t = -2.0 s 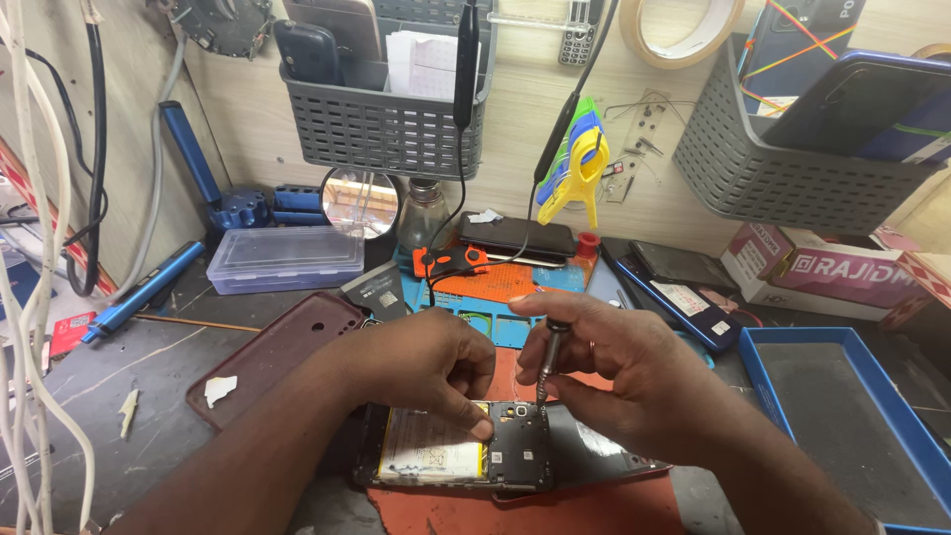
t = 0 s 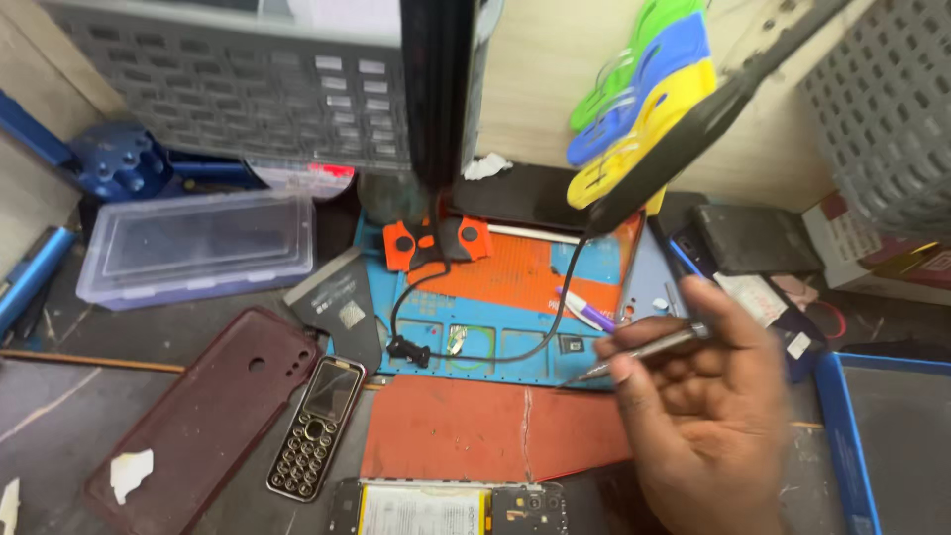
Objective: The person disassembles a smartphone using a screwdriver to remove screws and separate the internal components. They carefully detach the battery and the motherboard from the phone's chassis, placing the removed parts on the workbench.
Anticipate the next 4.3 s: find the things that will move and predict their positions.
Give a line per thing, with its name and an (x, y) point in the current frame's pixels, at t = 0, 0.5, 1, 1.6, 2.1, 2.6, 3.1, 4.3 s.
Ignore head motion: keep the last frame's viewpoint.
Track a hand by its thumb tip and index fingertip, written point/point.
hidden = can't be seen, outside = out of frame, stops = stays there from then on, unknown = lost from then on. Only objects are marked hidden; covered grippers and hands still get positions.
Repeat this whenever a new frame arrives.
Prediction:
opened smartphone with exposed battery: (446, 510) (446, 510) (446, 510) (452, 369) (474, 326) (461, 286) (426, 249) (464, 306)
silver precision screwdriver: (642, 352) (604, 234) (579, 235) (562, 279) (592, 249) (611, 260) (508, 273) (572, 263)
black motherboard cover: (528, 510) (528, 510) (528, 510) (504, 362) (520, 271) (476, 220) (416, 184) (488, 244)
right hand: (625, 362)/(691, 283) (580, 246)/(631, 167) (567, 249)/(590, 179) (557, 284)/(562, 238) (572, 262)/(594, 227) (584, 273)/(602, 254) (501, 280)/(510, 269) (575, 277)/(580, 252)

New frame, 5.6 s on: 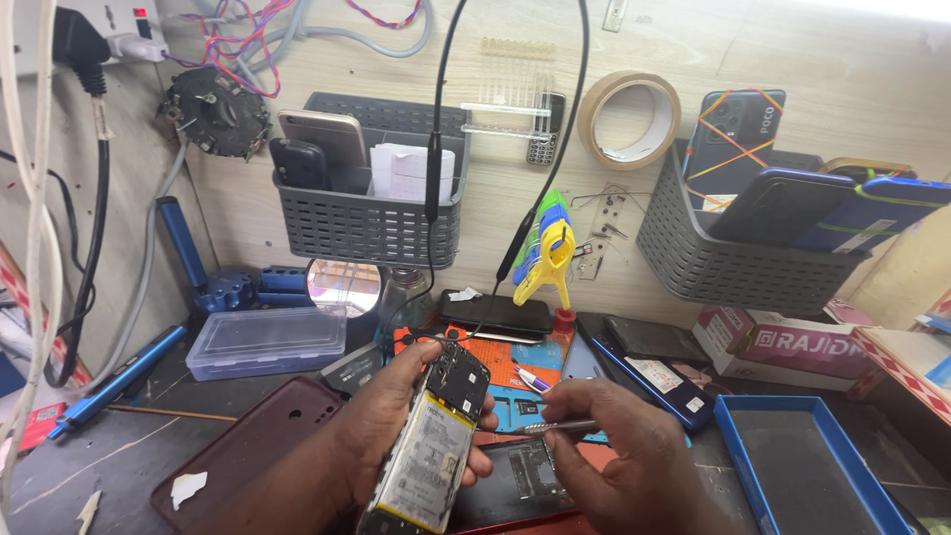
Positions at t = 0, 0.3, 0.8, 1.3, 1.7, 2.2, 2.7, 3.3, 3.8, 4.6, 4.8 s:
opened smartphone with exposed battery: (431, 446) (439, 451) (432, 449) (441, 451) (441, 452) (440, 452) (439, 452) (429, 460) (432, 459) (450, 438) (452, 437)
silver precision screwdriver: (553, 428) (549, 426) (546, 436) (572, 402) (569, 404) (555, 408) (559, 409) (573, 417) (569, 407) stops
black motherboard cover: (458, 380) (470, 388) (463, 385) (474, 392) (476, 393) (475, 396) (474, 399) stops
left hand: (430, 340)/(486, 404) (445, 345)/(494, 413) (442, 342)/(492, 409) (452, 350)/(498, 425) (450, 351)/(500, 422) (456, 356)/(498, 429) (455, 355)/(498, 427) (460, 360)/(498, 443) (458, 365)/(502, 448) (459, 368)/(504, 440) (459, 368)/(504, 439)
right hand: (555, 440)/(555, 410) (554, 440)/(555, 408) (554, 451)/(549, 417) (578, 412)/(581, 384) (568, 414)/(571, 386) (562, 427)/(564, 373) (550, 433)/(571, 384) (584, 429)/(583, 404) (575, 418)/(577, 396) (548, 435)/(566, 375) (565, 429)/(573, 382)

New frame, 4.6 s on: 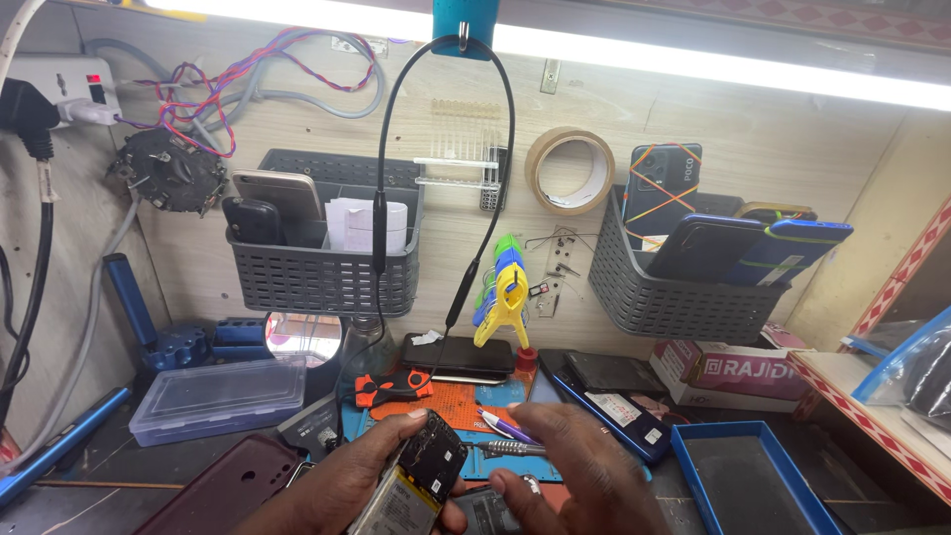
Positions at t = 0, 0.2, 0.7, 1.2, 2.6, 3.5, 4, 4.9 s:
silver precision screwdriver: (516, 447) (514, 445) (512, 482) (653, 320) (752, 132) (750, 140) (839, 178) (855, 204)
black motherboard cover: (434, 453) (434, 452) (435, 459) (428, 470) (433, 468) (430, 468) stops
phone with yellow rubber bands: (776, 213) (776, 213) (776, 213) (776, 213) (696, 165) (701, 203) (752, 228) (752, 228)
left hand: (416, 414)/(463, 484) (416, 414)/(463, 483) (417, 415)/(460, 474) (417, 509)/(438, 433) (416, 519)/(434, 437) (417, 516)/(437, 434) (415, 497)/(438, 437) (418, 527)/(438, 435)
right hand: (502, 477)/(517, 416) (517, 470)/(522, 422) (507, 497)/(498, 454) (619, 340)/(635, 311) (774, 143)/(759, 102) (738, 165)/(742, 116) (786, 230)/(808, 162) (808, 246)/(836, 209)

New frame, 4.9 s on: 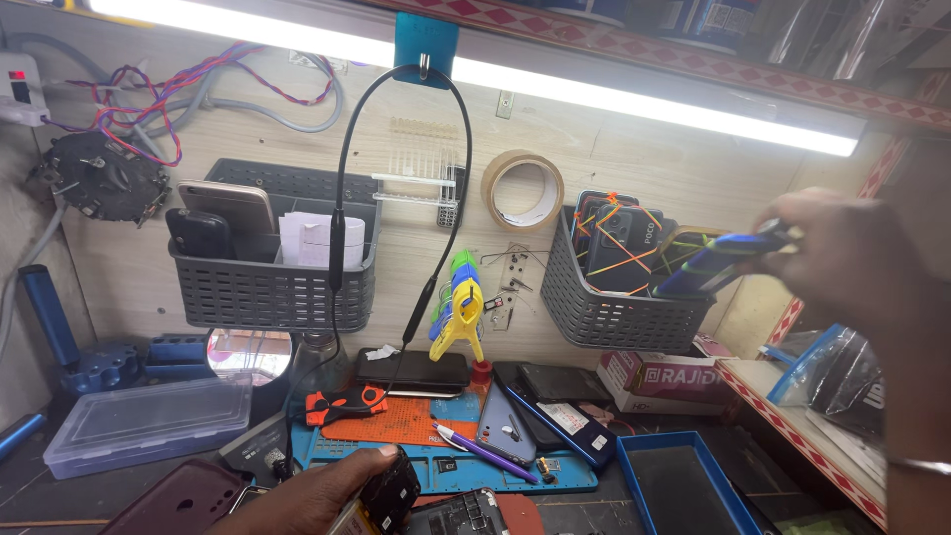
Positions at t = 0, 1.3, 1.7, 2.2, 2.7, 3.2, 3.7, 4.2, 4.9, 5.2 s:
opened smartphone with exposed battery: (379, 498) (386, 492) (384, 493) (356, 498) (362, 509) (383, 512) (399, 495) (405, 499) (395, 519) (394, 522)
silver precision screwdriver: (776, 229) (735, 206) (723, 218) (691, 284) (495, 427) hidden hidden hidden (440, 509) outside
black motherboard cover: (391, 487) (394, 486) (393, 484) (382, 464) (386, 440) (401, 458) hidden hidden (416, 472) hidden
blue phone with green rubber band: (716, 263) (677, 220) stops
left hand: outside/(401, 448) (381, 524)/(398, 448) (380, 520)/(396, 447) (369, 424)/(390, 467) (356, 404)/(416, 459) (384, 431)/(427, 468) (388, 451)/(425, 470) (404, 454)/(449, 471) (396, 447)/(432, 503) (401, 446)/(420, 520)
right hand: (738, 265)/(760, 232) (706, 214)/(708, 208) (694, 233)/(714, 201) (674, 247)/(662, 250) (483, 445)/(492, 385) (415, 503)/(428, 447) (416, 508)/(430, 457) (426, 492)/(428, 441) (423, 513)/(428, 452) (416, 527)/(428, 434)

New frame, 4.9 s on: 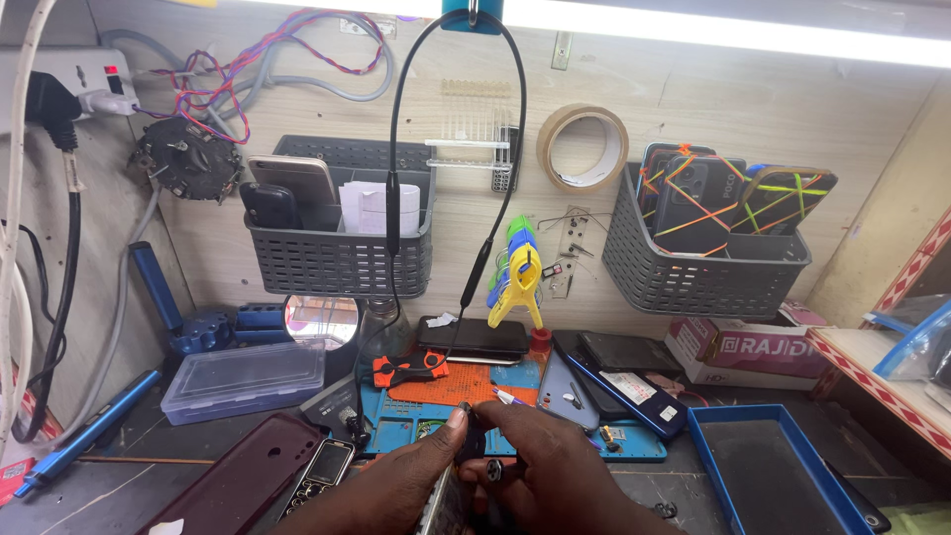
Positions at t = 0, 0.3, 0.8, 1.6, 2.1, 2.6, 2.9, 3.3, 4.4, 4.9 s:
opened smartphone with exposed battery: (452, 479) (451, 481) (454, 487) (403, 460) (413, 463) (422, 461) (427, 455) (428, 456) (408, 486) (393, 501)
silver precision screwdriver: (495, 471) (472, 500) (472, 490) (564, 390) (537, 401) (532, 405) (523, 408) (527, 408) (537, 430) (584, 398)
black motherboard cover: (471, 435) hidden hidden (442, 407) (450, 411) (453, 414) (451, 421) (454, 421) (461, 446) (461, 475)
left hand: (451, 411)/(488, 466) (456, 410)/(476, 481) (459, 408)/(499, 441) (404, 388)/(469, 397) (414, 391)/(474, 411) (425, 398)/(474, 450) (428, 406)/(462, 443) (426, 403)/(459, 435) (440, 419)/(480, 459) (442, 423)/(479, 477)
right hand: (478, 474)/(482, 416) (472, 487)/(481, 398) (470, 475)/(481, 399) (552, 399)/(580, 345) (534, 414)/(552, 389) (533, 414)/(545, 404) (522, 417)/(524, 375) (515, 429)/(525, 376) (531, 439)/(520, 399) (558, 397)/(548, 358)

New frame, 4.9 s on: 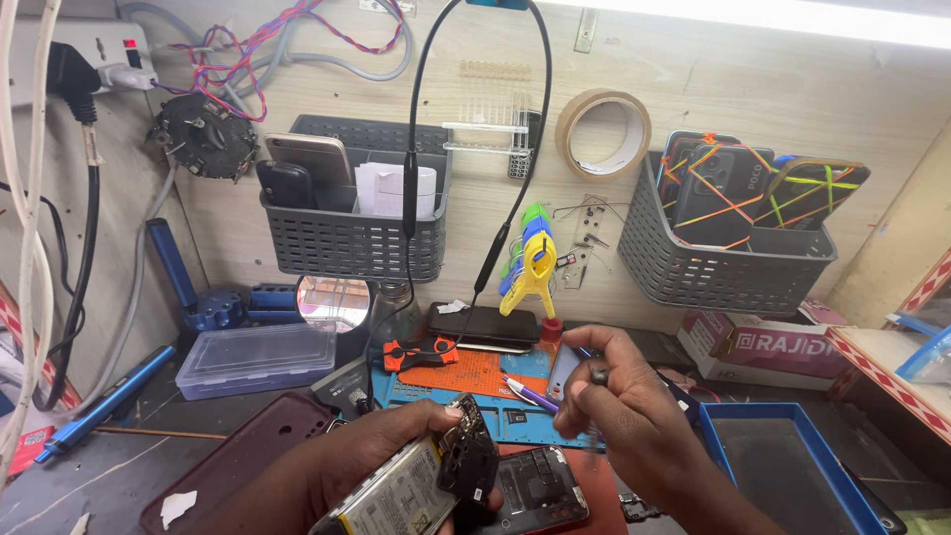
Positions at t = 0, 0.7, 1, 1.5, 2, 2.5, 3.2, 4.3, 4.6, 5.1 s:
opened smartphone with exposed battery: (401, 483) (422, 454) (445, 449) (473, 460) (473, 457) (451, 441) (469, 397) (506, 415) (505, 398) (517, 404)
silver precision screwdriver: (597, 389) (572, 409) (560, 417) (540, 433) (558, 425) (544, 435) (537, 450) (552, 441) (552, 437) (554, 434)
black motherboard cover: (470, 461) (519, 471) (522, 485) hidden hidden hidden hidden hidden hidden hidden
left hand: (453, 408)/(488, 464) (429, 369)/(480, 433) (442, 366)/(499, 426) (467, 385)/(510, 438) (455, 380)/(512, 422) (415, 355)/(493, 397) (493, 409)/(486, 401) (520, 463)/(511, 411) (507, 450)/(510, 459) (500, 453)/(502, 457)
right hand: (571, 388)/(561, 348) (541, 501)/(540, 478) (507, 446)/(534, 421) (494, 464)/(507, 446) (511, 443)/(516, 425) (497, 466)/(502, 446) (515, 457)/(516, 426) (496, 503)/(500, 434) (498, 491)/(496, 440) (490, 491)/(521, 427)

